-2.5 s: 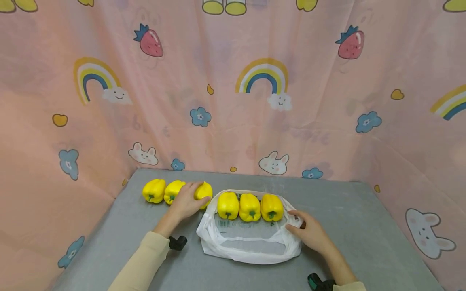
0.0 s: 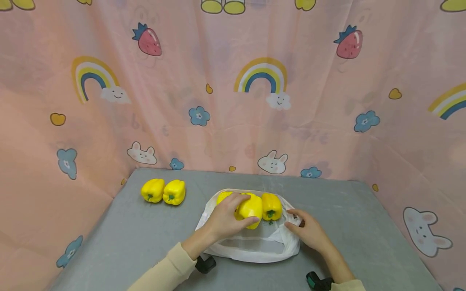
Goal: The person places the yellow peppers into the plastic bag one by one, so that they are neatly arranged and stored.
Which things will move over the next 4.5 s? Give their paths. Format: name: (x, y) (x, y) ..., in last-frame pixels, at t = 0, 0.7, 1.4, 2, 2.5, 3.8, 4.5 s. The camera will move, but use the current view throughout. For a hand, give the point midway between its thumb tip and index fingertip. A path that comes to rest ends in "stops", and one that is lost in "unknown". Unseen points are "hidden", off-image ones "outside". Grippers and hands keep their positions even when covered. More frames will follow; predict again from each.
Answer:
yellow bell pepper: (250, 210) (259, 221) (267, 232) (271, 236) stops
left hand: (261, 207) (270, 216) (277, 225) (278, 226) (280, 226) (250, 211) (225, 197)

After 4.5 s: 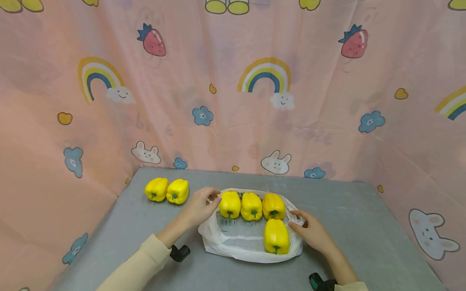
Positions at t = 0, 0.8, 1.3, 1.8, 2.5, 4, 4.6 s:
yellow bell pepper: (178, 192) (178, 192) (178, 192) (178, 191) (180, 192) (187, 193) (194, 193)
left hand: (228, 196) (203, 186) (191, 181) (185, 182) (189, 186) (197, 187) (206, 187)

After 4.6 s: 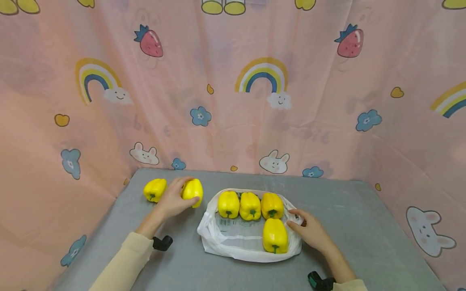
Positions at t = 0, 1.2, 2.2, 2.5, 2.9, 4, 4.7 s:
yellow bell pepper: (192, 193) (206, 195) (225, 205) (228, 210) (235, 219) (246, 230) (250, 234)
left hand: (204, 187) (217, 191) (235, 200) (241, 205) (248, 213) (257, 221) (261, 225)

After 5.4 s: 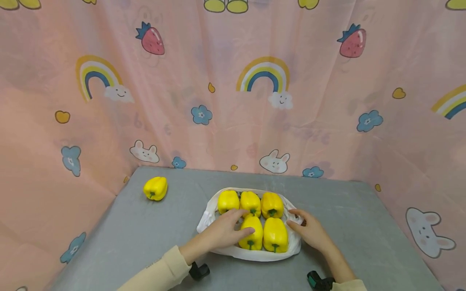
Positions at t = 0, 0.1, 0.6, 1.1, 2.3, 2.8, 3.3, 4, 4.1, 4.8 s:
left hand: (258, 219) (255, 218) (244, 212) (226, 200) (190, 180) (175, 175) (165, 172) (166, 180) (166, 181) (169, 183)

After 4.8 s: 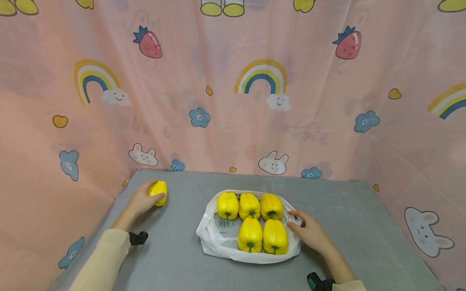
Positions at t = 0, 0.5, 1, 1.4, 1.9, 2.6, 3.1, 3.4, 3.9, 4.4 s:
yellow bell pepper: (158, 193) (162, 193) (169, 193) (176, 194) (185, 195) (200, 198) (212, 205) (217, 212) (221, 220) (224, 230)
left hand: (168, 186) (172, 185) (180, 185) (186, 186) (197, 188) (212, 192) (225, 199) (230, 205) (233, 213) (236, 221)

